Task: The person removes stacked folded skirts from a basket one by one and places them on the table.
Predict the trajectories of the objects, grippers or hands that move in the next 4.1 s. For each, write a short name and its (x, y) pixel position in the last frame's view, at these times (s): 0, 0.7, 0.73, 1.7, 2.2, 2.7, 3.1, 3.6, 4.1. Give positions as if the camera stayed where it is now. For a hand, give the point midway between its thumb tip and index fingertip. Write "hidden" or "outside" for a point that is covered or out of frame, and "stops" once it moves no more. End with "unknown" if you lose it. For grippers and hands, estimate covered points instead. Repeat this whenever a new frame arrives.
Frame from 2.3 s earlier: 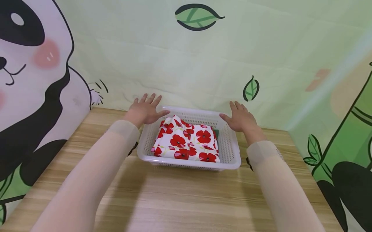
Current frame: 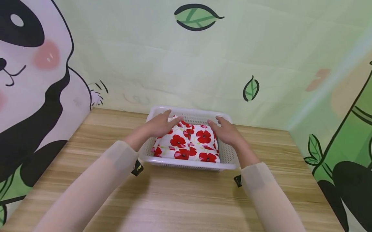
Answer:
white skirt with red flowers: (186, 141) (186, 141) (186, 141) (186, 142) (186, 142) (188, 142) (188, 140) (189, 135) (188, 130)
left hand: (175, 115) (171, 121) (171, 121) (168, 130) (167, 130) (171, 127) (174, 123) (176, 120) (173, 117)
right hand: (208, 120) (205, 130) (205, 130) (201, 136) (201, 136) (201, 134) (203, 129) (205, 124) (202, 121)

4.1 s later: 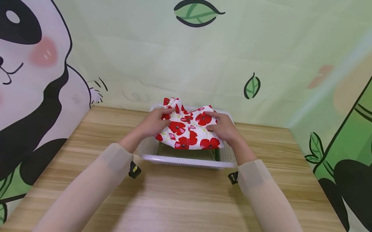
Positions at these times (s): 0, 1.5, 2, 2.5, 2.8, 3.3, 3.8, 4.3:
white skirt with red flowers: (188, 128) (163, 124) (153, 121) (144, 120) (139, 120) (131, 120) (122, 121) (120, 122)
left hand: (173, 115) (148, 109) (137, 106) (126, 106) (122, 106) (113, 106) (108, 107) (107, 110)
right hand: (202, 119) (182, 111) (174, 111) (165, 112) (161, 112) (152, 113) (142, 116) (137, 118)

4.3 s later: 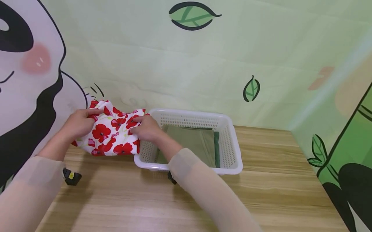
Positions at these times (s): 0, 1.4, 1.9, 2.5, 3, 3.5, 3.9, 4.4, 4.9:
white skirt with red flowers: (112, 132) (109, 141) (111, 145) (105, 145) stops
left hand: (103, 116) (106, 123) (103, 123) (109, 120) (125, 117) (140, 117) (150, 117) (162, 122) (169, 124)
right hand: (134, 124) (129, 130) (129, 128) (138, 123) (152, 119) (159, 120) (165, 120) (173, 120) (186, 123)

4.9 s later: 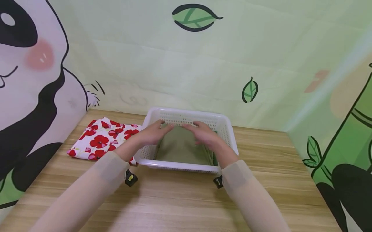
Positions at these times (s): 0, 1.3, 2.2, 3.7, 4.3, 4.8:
olive green folded skirt: (183, 146) (186, 142) (186, 141) (188, 137) (188, 136) (191, 135)
left hand: (169, 123) (168, 125) (170, 131) (175, 131) (175, 130) (175, 126)
right hand: (186, 122) (204, 130) (201, 139) (199, 137) (199, 136) (200, 134)

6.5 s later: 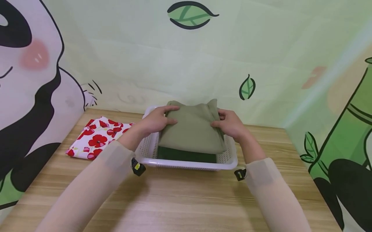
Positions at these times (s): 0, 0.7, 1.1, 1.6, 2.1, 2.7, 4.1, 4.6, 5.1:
olive green folded skirt: (194, 128) (208, 126) (217, 127) (226, 130) (234, 133) (243, 137) (263, 142) (266, 143) (268, 147)
left hand: (177, 114) (188, 116) (195, 118) (202, 120) (210, 123) (217, 128) (236, 136) (239, 137) (242, 140)
right hand: (207, 117) (221, 115) (227, 116) (235, 119) (244, 121) (251, 123) (271, 127) (272, 129) (272, 132)

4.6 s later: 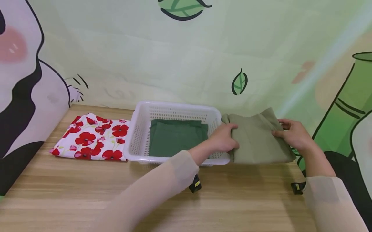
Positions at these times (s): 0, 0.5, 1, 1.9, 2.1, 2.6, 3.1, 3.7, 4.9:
olive green folded skirt: (258, 139) (260, 142) (263, 146) (261, 152) (260, 152) (258, 153) (256, 153) (256, 154) (257, 158)
left hand: (231, 133) (235, 136) (242, 142) (239, 153) (238, 152) (235, 153) (234, 153) (236, 153) (251, 138)
right hand: (264, 124) (264, 127) (263, 130) (266, 139) (265, 142) (262, 143) (262, 145) (260, 142) (247, 127)

